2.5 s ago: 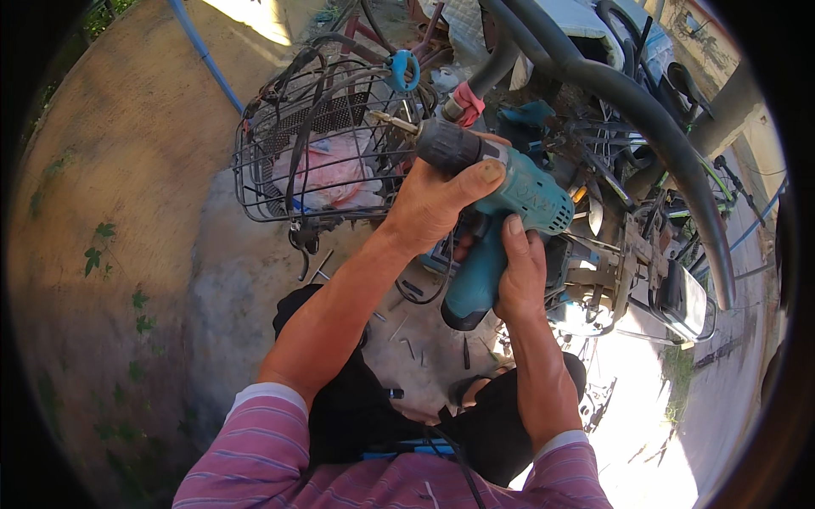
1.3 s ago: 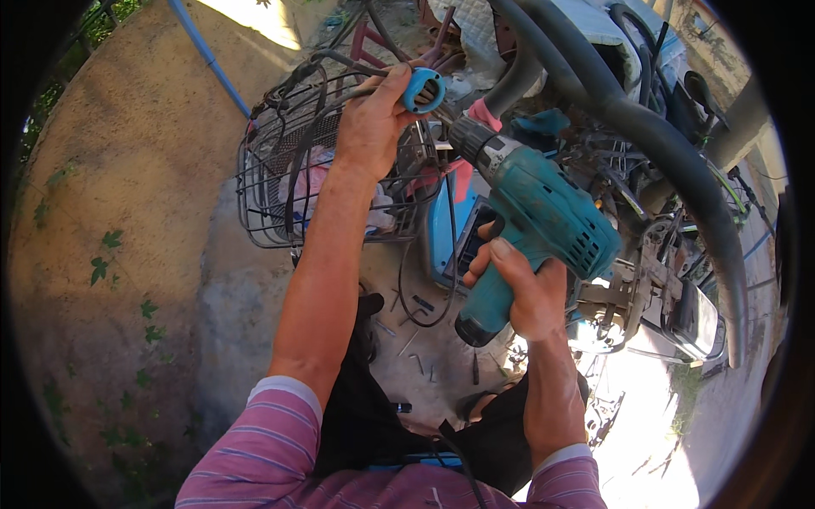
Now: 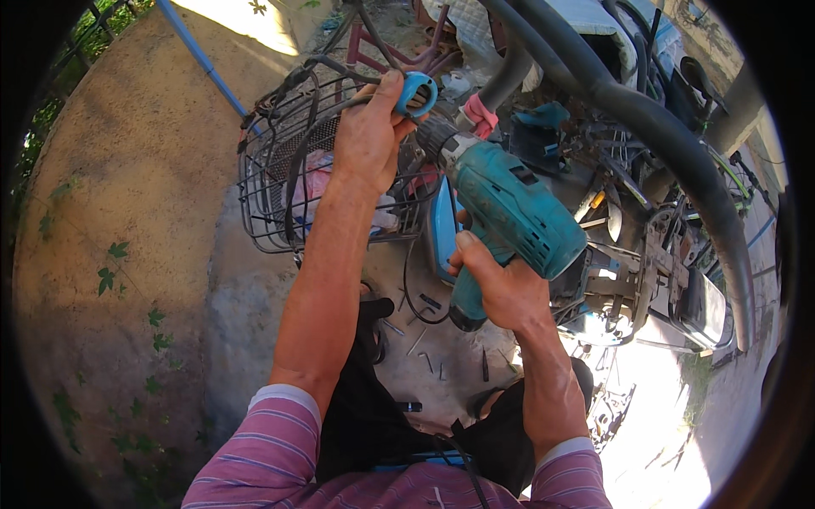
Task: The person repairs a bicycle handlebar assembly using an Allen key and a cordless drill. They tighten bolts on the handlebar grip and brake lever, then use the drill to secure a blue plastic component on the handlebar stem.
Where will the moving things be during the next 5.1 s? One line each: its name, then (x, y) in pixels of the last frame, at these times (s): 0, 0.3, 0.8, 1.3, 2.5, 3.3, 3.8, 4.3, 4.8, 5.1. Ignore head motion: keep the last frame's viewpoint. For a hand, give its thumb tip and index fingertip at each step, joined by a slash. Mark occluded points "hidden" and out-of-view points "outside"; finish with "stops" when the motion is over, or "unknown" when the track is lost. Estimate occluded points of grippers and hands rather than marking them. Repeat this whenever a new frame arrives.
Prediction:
teal cordless drill: (503, 206) (503, 207) (501, 209) (496, 212) (494, 215) (512, 218) (523, 200) (518, 196) stops
right hand: (461, 239)/(463, 217) (459, 238)/(462, 218) (458, 240)/(460, 223) (455, 245)/(458, 224) (460, 248)/(463, 225) (467, 253)/(470, 225) (478, 226)/(479, 201) (474, 220)/(473, 199) (471, 226)/(473, 207) (470, 227)/(473, 207)

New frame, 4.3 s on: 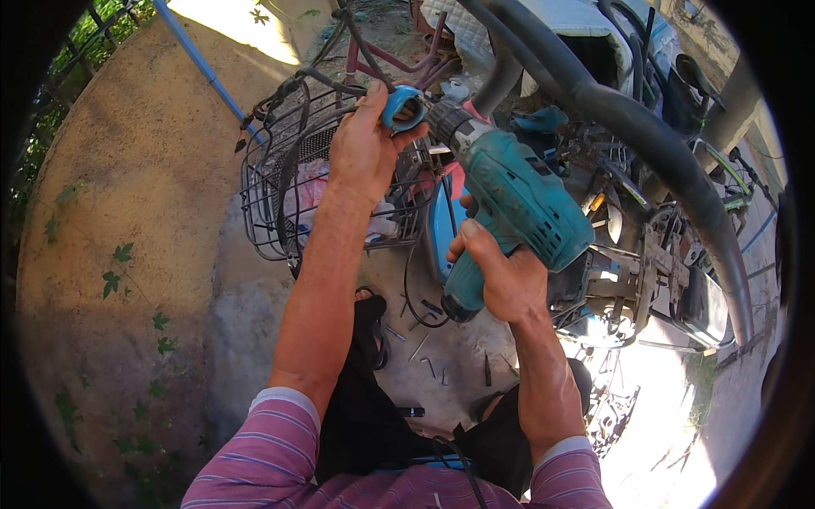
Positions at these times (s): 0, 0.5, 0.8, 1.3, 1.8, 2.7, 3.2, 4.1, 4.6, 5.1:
teal cordless drill: (511, 199) (511, 203) (509, 202) (507, 205) (508, 207) (509, 207) (526, 229) (520, 238) (519, 241) (533, 238)
blue plastic ring housing: (404, 109) (405, 111) (404, 110) (405, 109) (405, 111) (406, 109) (400, 100) (409, 95) stops
grey and blue ring housing half: hidden hidden hidden hidden hidden hidden hidden (399, 138) (399, 163) (418, 151)
left hand: (374, 85)/(400, 91) (376, 88)/(399, 96) (377, 87)/(400, 97) (378, 88)/(398, 99) (377, 88)/(396, 100) (378, 86)/(401, 94) (368, 85)/(390, 90) (374, 123)/(402, 130) (381, 129)/(407, 136) (414, 114)/(405, 109)
right hand: (467, 222)/(467, 202) (465, 229)/(467, 210) (464, 230)/(467, 210) (464, 232)/(469, 212) (463, 234)/(469, 212) (465, 237)/(469, 207) (484, 263)/(481, 228) (485, 274)/(478, 244) (487, 277)/(477, 252) (502, 275)/(490, 249)

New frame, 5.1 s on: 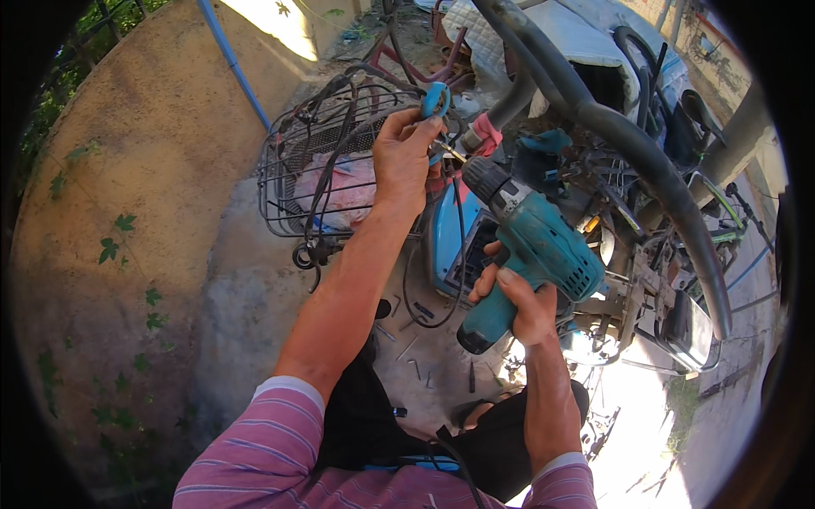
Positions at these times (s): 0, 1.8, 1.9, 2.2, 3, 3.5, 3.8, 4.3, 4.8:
teal cordless drill: (532, 241) (542, 271) (542, 272) (546, 277) (485, 332) (429, 378) (436, 380) stops
blue plastic ring housing: (437, 101) (425, 186) (427, 187) (426, 183) (402, 185) (430, 207) (440, 212) (493, 273) (504, 331)
grey and blue ring housing half: (434, 153) (426, 227) (427, 228) (427, 226) (408, 235) (432, 251) (432, 256) (467, 309) (475, 356)
left hand: (435, 119)/(427, 114) (433, 182)/(451, 171) (435, 183)/(449, 175) (435, 178)/(445, 177) (409, 185)/(428, 186) (443, 205)/(454, 208) (451, 209)/(454, 217) (492, 281)/(493, 285) (518, 332)/(511, 344)
right hand: (502, 271)/(492, 247) (525, 305)/(503, 276) (523, 306)/(501, 277) (532, 314)/(505, 284) (473, 357)/(465, 345) (423, 377)/(418, 381) (434, 382)/(430, 388) (476, 325)/(471, 309) (513, 332)/(509, 307)

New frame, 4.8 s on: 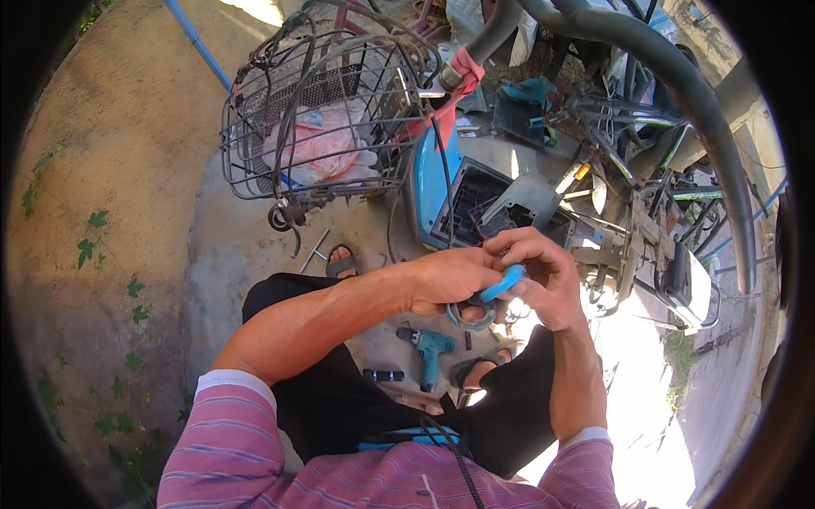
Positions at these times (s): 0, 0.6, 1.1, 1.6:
blue plastic ring housing: (503, 282) (521, 286) (517, 293) (509, 280)
right hand: (513, 283)/(506, 255) (533, 285)/(530, 261) (530, 290)/(527, 266) (525, 274)/(523, 254)

